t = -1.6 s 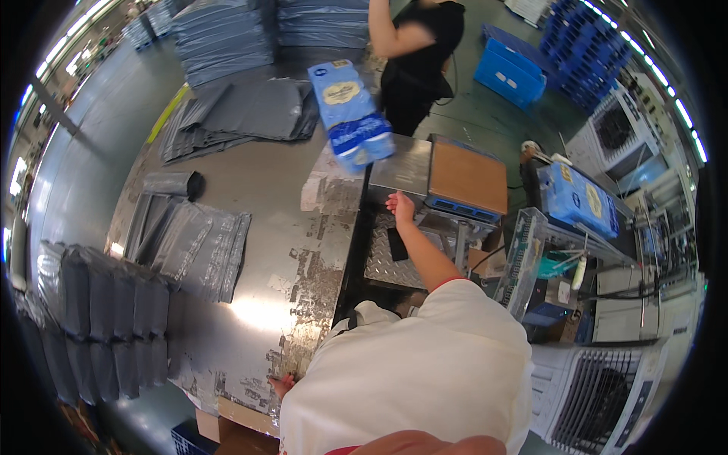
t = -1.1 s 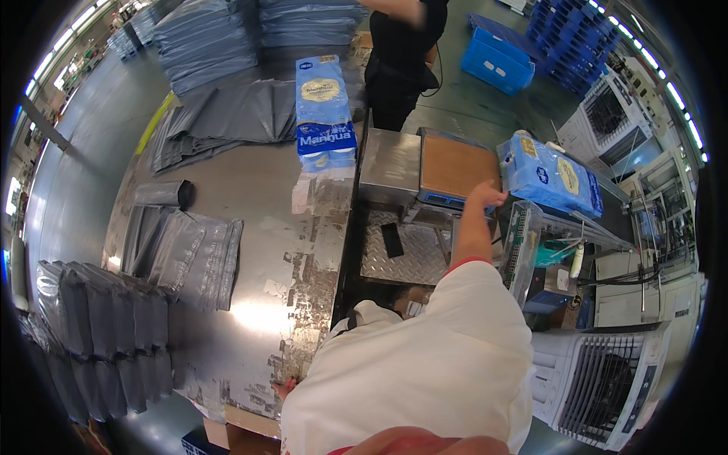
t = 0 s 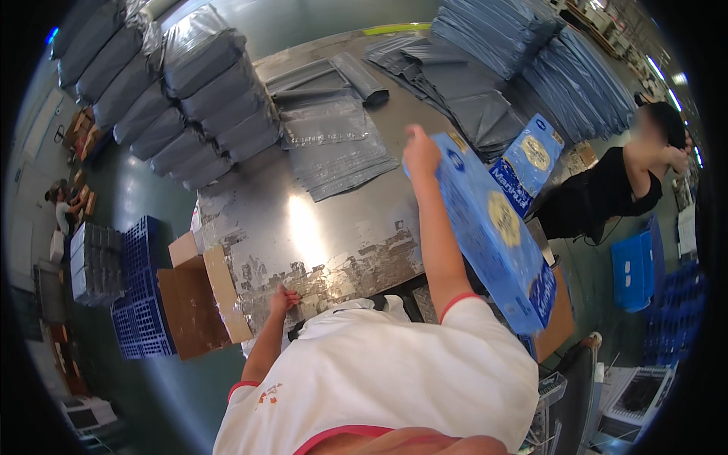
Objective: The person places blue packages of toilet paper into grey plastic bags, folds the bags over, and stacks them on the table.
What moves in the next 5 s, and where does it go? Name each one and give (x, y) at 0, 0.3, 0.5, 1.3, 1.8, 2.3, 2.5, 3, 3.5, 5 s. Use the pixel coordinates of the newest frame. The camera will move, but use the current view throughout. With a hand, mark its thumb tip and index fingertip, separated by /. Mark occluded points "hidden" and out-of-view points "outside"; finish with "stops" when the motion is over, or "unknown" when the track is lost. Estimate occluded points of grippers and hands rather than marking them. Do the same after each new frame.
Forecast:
blue toilet paper package: (494, 231) (420, 200) (423, 202) (387, 211) (323, 199) (321, 191) (321, 191) (321, 191) (321, 191) hidden
grey plastic bag: (333, 142) (333, 142) (333, 142) (333, 142) (333, 142) (318, 120) (320, 117) (319, 114) (312, 125) (341, 176)
left hand: (280, 283)/(295, 293) (289, 293)/(298, 296) (310, 285)/(316, 288) (373, 248)/(365, 237) (303, 249)/(307, 246) (280, 156)/(280, 147) (287, 140)/(287, 134) (285, 140)/(283, 138) (285, 169)/(283, 171) (239, 315)/(244, 315)
right hand: (412, 142)/(411, 134) (442, 149)/(446, 141) (483, 213)/(488, 220) (430, 244)/(413, 245) (365, 240)/(365, 237) (350, 137)/(351, 135) (343, 131)/(342, 131) (351, 132)/(352, 130) (350, 157)/(353, 159) (387, 248)/(384, 254)

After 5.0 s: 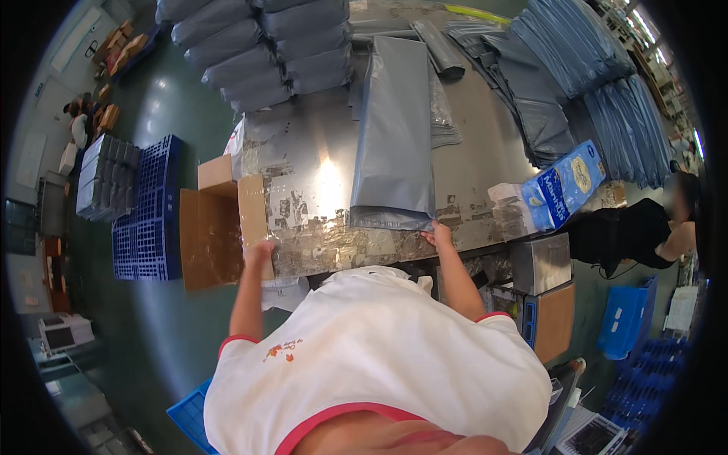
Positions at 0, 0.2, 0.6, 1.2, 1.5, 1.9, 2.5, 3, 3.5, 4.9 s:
grey plastic bag: (395, 134) (388, 135) (387, 128) (386, 132) (389, 127) (390, 84) outside outside outside outside
blue toilet paper package: hidden hidden (568, 403) (568, 403) (568, 403) (568, 403) (568, 403) (568, 403) (568, 403) (565, 302)
left hand: (260, 255)/(265, 256) (212, 255)/(200, 251) (345, 208)/(360, 202) (341, 196)/(344, 204) (354, 175)/(356, 176) (365, 144)/(356, 127) outside (332, 133)/(335, 125) (337, 219)/(343, 231) (320, 222)/(331, 232)
right hand: (426, 216)/(421, 221) (438, 220)/(438, 219) (424, 213)/(410, 208) (425, 198)/(419, 204) (427, 180)/(417, 180) (444, 159)/(431, 152) outside outside (417, 202)/(411, 208) (508, 239)/(514, 243)

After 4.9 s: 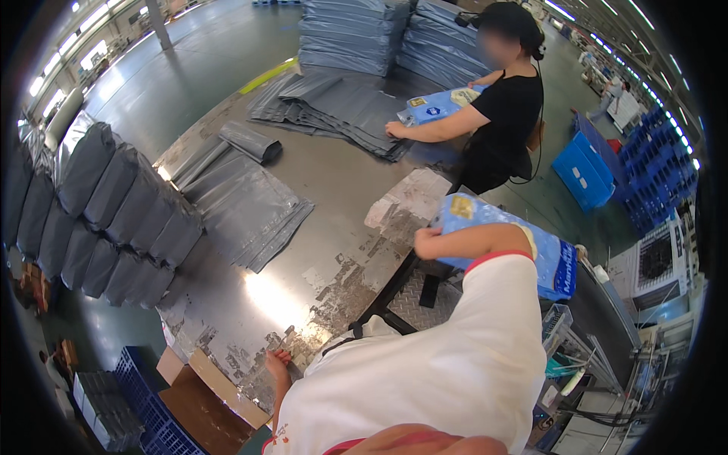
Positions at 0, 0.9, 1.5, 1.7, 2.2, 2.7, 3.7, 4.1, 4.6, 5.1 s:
blue toilet paper package: (506, 245) (356, 214) (325, 226) (299, 237) (286, 291) (286, 291) (286, 291) (286, 291) (286, 291) hidden
grey plastic bag: (248, 207) (248, 207) (248, 207) (248, 207) (248, 207) (229, 209) (238, 204) (243, 209) (274, 268) (251, 246)
left hand: (266, 351)/(281, 351) (307, 310)/(305, 304) (317, 272)/(303, 261) (314, 308)/(280, 287) (252, 323)/(252, 323) (227, 251)/(225, 245) (233, 269)/(225, 268) (233, 258)/(232, 259) (308, 373)/(306, 371) (297, 315)/(296, 308)
right hand: (421, 240)/(429, 237) (396, 205)/(393, 205) (360, 226)/(350, 232) (347, 247)/(341, 251) (331, 283)/(338, 282) (271, 208)/(270, 205) (299, 237)/(303, 237) (301, 238)/(303, 238) (370, 324)/(373, 321) (308, 317)/(316, 317)

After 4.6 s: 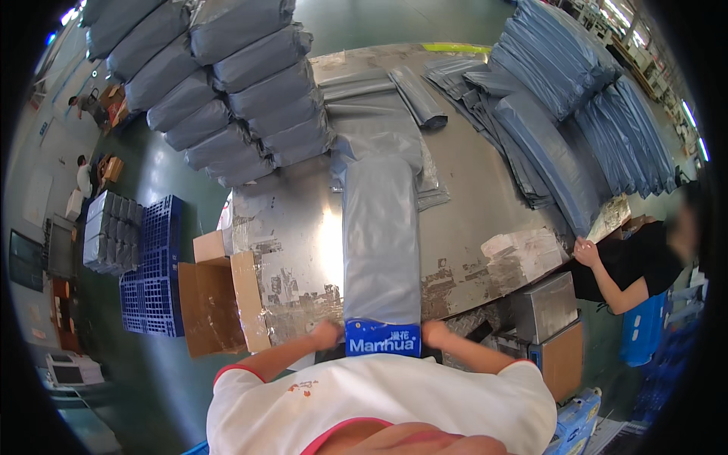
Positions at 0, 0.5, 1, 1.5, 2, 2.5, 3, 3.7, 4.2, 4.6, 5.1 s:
grey plastic bag: (381, 227) (379, 197) (380, 212) (378, 217) (377, 208) (377, 201) (375, 193) (274, 5) outside stops
left hand: (339, 336)/(338, 332) (376, 287)/(379, 280) (340, 322)/(342, 323) (216, 321)/(209, 319) (344, 294)/(357, 289) (336, 262)/(339, 270) (350, 240)/(353, 231) (222, 89)/(234, 69) (286, 174)/(278, 155) (329, 231)/(331, 222) (328, 295)/(337, 309)
right hand: (422, 333)/(426, 332) (385, 295)/(389, 299) (424, 300)/(421, 300) (432, 306)/(431, 303) (425, 299)/(413, 293) (423, 258)/(422, 263) (416, 237)/(407, 235) (392, 24)/(371, 25) (251, 9)/outside (261, 45)/(263, 16) (437, 293)/(429, 299)

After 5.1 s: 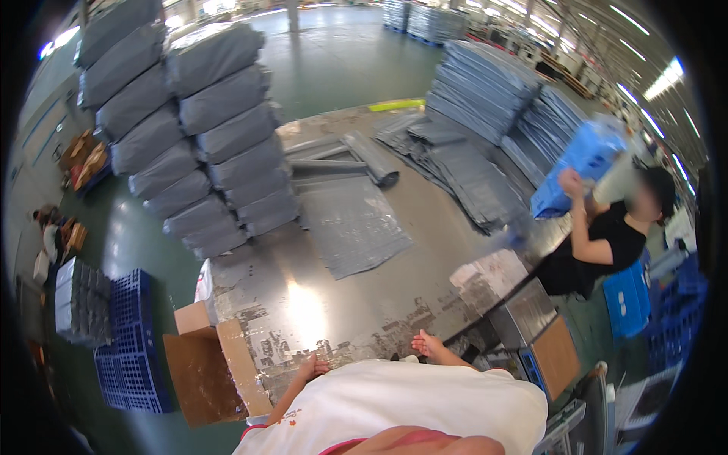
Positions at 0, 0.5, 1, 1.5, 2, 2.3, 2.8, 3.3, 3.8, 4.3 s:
left hand: (316, 352)/(327, 365) (307, 346)/(322, 363) (300, 344)/(316, 361) (300, 343)/(316, 361) (301, 344)/(316, 361) (301, 344)/(316, 362) (301, 344)/(315, 361) (322, 331)/(333, 341) (490, 399)/(580, 315) (516, 357)/(592, 315)

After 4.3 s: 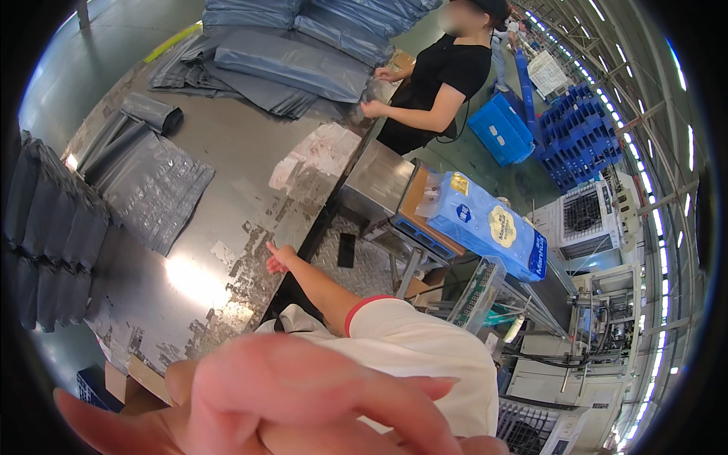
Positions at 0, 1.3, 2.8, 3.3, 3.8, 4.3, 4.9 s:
blue toilet paper package: (489, 225) (489, 225) (489, 225) (489, 225) (489, 225) (412, 202) (212, 225)
left hand: (103, 413)/(230, 270) (124, 452)/(88, 411) outside/(141, 435) (224, 279)/(236, 283) (216, 325)/(241, 341) (219, 336)/(241, 342) (224, 334)/(243, 341)

